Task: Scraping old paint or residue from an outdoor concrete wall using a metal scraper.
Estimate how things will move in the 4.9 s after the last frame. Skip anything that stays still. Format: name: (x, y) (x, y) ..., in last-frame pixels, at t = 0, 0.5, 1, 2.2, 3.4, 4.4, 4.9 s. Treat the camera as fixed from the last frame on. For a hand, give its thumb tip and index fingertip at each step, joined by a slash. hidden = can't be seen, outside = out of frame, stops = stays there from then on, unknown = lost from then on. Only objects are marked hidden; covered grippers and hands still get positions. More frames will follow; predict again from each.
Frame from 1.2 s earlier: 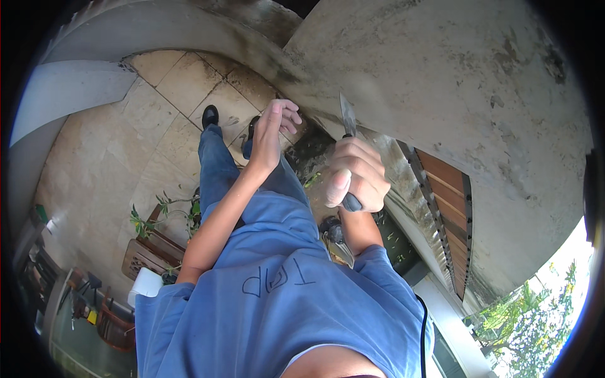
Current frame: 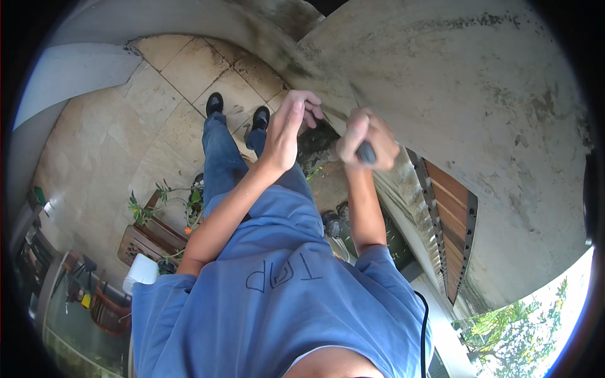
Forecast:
metal scraper with dark handle: (363, 134) (339, 109) (313, 78) (315, 111) (293, 84) (301, 80) (314, 105)
left hand: (296, 99)/(316, 103) (279, 93)/(299, 98) (251, 78)/(275, 81) (334, 110)/(312, 78) (290, 99)/(290, 76) (301, 71)/(297, 60) (321, 136)/(322, 110)
right hand: (354, 132)/(346, 144) (321, 107)/(322, 125) (300, 66)/(305, 87) (298, 83)/(300, 87) (272, 89)/(280, 90) (287, 84)/(295, 85) (300, 120)/(306, 122)

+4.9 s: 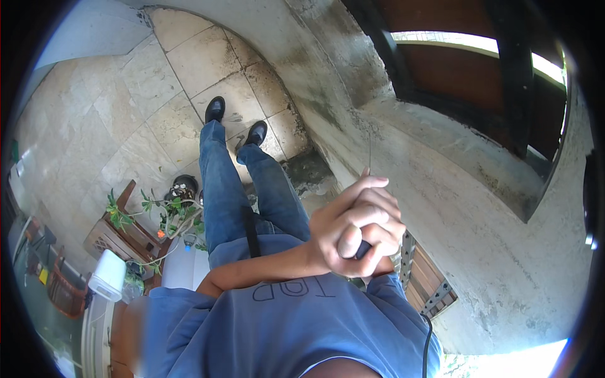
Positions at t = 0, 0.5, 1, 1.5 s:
metal scraper with dark handle: (366, 203) (353, 154) (376, 201) (356, 156)
left hand: (368, 239)/(376, 216) (367, 174)/(365, 159) (387, 241)/(391, 206) (365, 166)/(360, 145)
right hand: (347, 210)/(350, 211) (337, 160)/(344, 165) (346, 216)/(363, 212) (343, 175)/(350, 171)

